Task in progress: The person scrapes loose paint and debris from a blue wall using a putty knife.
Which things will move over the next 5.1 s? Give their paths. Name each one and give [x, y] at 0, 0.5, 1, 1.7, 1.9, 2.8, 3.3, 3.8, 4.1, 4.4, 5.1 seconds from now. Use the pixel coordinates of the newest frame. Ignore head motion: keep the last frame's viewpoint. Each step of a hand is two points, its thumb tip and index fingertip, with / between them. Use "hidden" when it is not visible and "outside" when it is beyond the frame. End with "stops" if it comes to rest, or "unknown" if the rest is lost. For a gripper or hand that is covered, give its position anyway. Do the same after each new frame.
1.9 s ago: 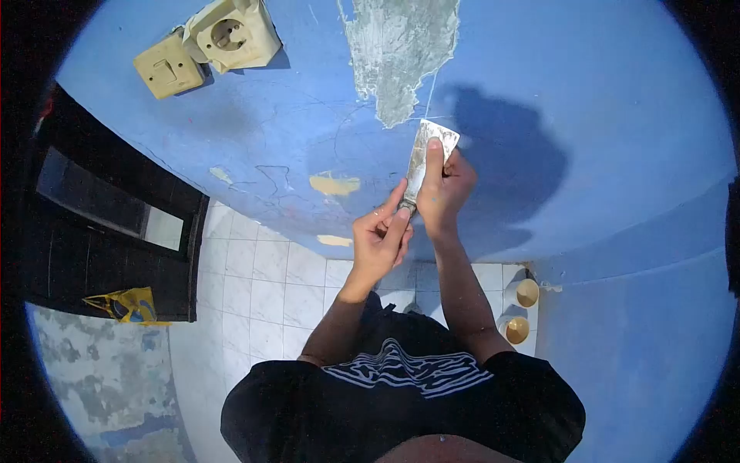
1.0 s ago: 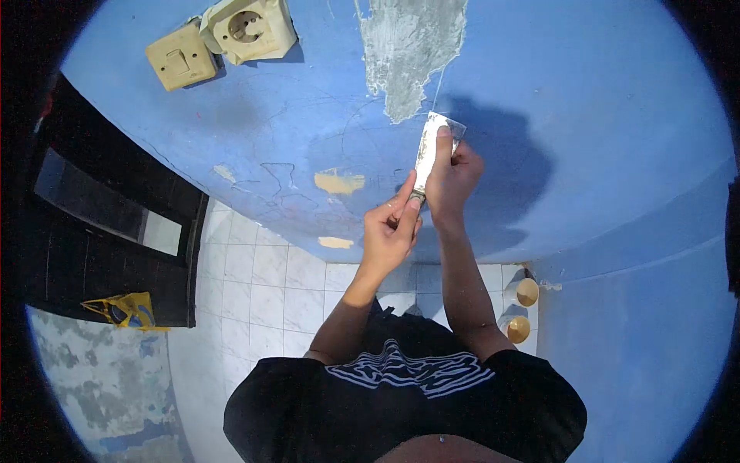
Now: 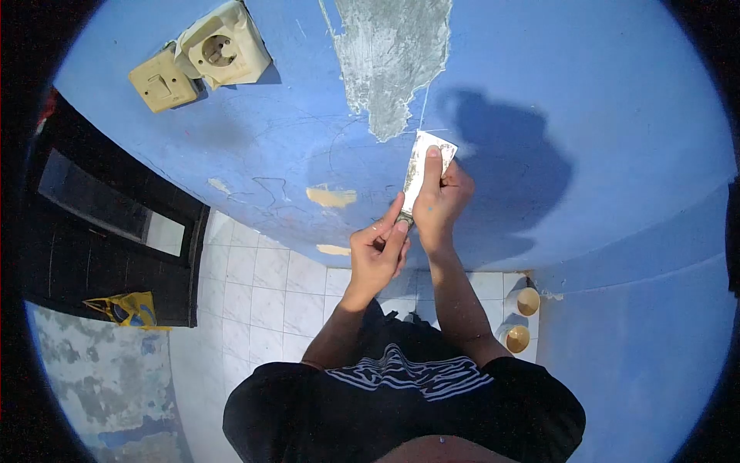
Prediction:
metal putty knife: [410, 197] [410, 195] [411, 192] [425, 138] [425, 161] [410, 199] [414, 194] [418, 174] [425, 144] [418, 174] [413, 196]
left hand: [404, 225]/[402, 197] [406, 221]/[404, 193] [407, 215]/[405, 186] [417, 176]/[416, 139] [416, 194]/[417, 159] [405, 225]/[402, 195] [409, 221]/[406, 193] [411, 203]/[410, 173] [417, 182]/[415, 147] [412, 205]/[410, 173] [409, 222]/[407, 194]
right hand: [434, 150]/[420, 161] [435, 146]/[422, 165] [437, 137]/[422, 157] [459, 69]/[441, 105] [454, 96]/[437, 127] [434, 146]/[424, 175] [434, 141]/[425, 176] [447, 114]/[435, 149] [454, 79]/[438, 115] [444, 114]/[430, 145] [434, 140]/[423, 170]

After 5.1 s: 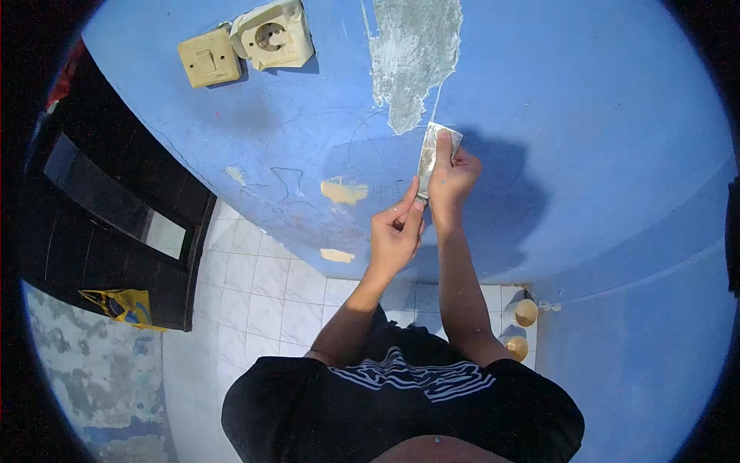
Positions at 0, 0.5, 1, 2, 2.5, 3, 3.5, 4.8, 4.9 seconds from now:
metal putty knife: [424, 182] [428, 169] [434, 144] [418, 184] [421, 184] [430, 149] [426, 169] [431, 150] [435, 148]
left hand: [420, 204]/[418, 181] [424, 193]/[422, 169] [428, 170]/[428, 142] [411, 205]/[413, 183] [415, 207]/[415, 185] [422, 176]/[421, 151] [419, 191]/[421, 168] [424, 175]/[425, 153] [428, 172]/[429, 147]
right hand: [444, 132]/[433, 159] [450, 115]/[442, 147] [457, 89]/[445, 123] [441, 134]/[430, 163] [443, 136]/[431, 164] [454, 99]/[439, 121] [448, 117]/[439, 148] [457, 97]/[442, 126] [459, 90]/[450, 125]

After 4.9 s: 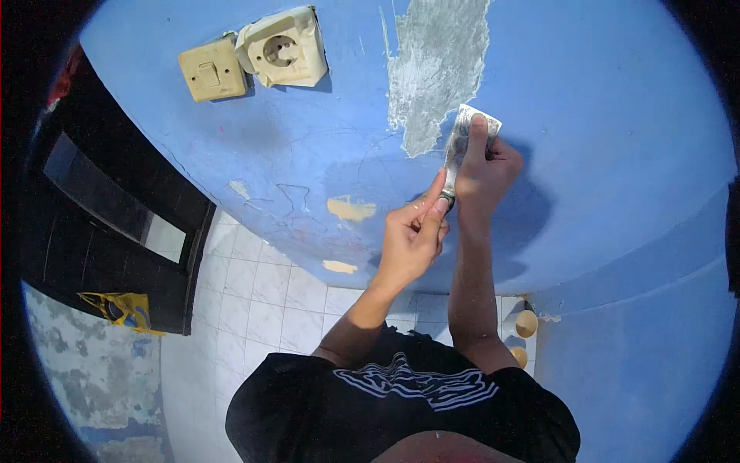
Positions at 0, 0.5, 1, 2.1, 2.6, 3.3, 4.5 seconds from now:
metal putty knife: [451, 177] [439, 207] [441, 200] [441, 194] [451, 160] [442, 191] [446, 192]
left hand: [443, 202]/[444, 175] [434, 228]/[433, 202] [435, 222]/[434, 198] [436, 218]/[434, 195] [444, 186]/[442, 159] [437, 212]/[437, 187] [443, 209]/[441, 185]
right hand: [479, 118]/[466, 152] [460, 155]/[451, 185] [465, 148]/[451, 173] [468, 141]/[456, 170] [481, 101]/[471, 138] [469, 137]/[453, 165] [473, 130]/[462, 163]

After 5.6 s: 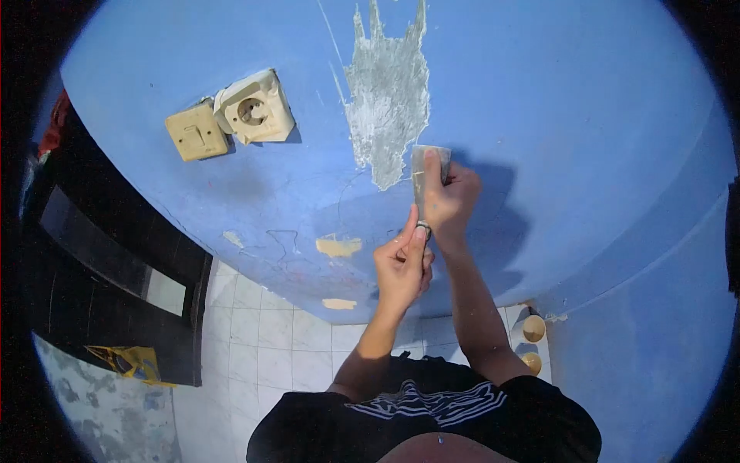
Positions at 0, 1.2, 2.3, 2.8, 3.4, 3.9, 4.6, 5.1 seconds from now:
right hand: [429, 156]/[433, 184] [434, 147]/[434, 177] [434, 140]/[436, 169] [431, 157]/[432, 186] [431, 152]/[430, 180] [428, 158]/[431, 189] [433, 148]/[432, 176] [430, 158]/[428, 185]

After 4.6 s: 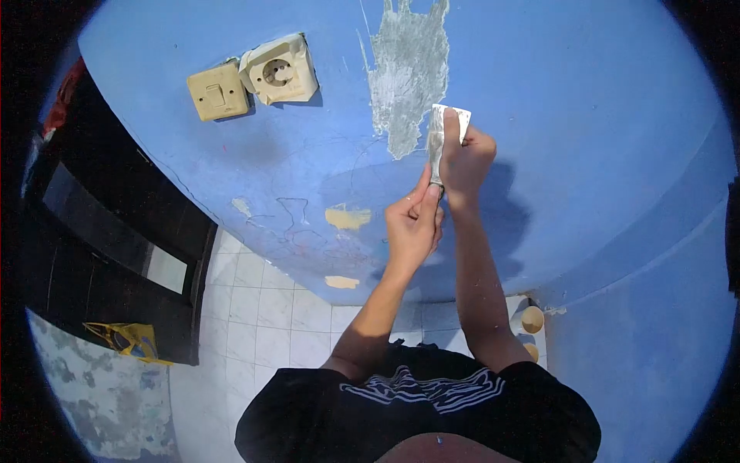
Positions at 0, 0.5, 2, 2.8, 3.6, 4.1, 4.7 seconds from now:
metal putty knife: [435, 169] [431, 182] [423, 187] [421, 183] stops
left hand: [435, 193]/[432, 172] [431, 202]/[426, 182] [422, 206]/[419, 187] [419, 202]/[418, 183] stops
right hand: [449, 118]/[446, 146] [445, 129]/[441, 156] [439, 136]/[434, 164] [438, 130]/[431, 163] [441, 126]/[432, 158] [441, 125]/[430, 155] [441, 123]/[428, 151]

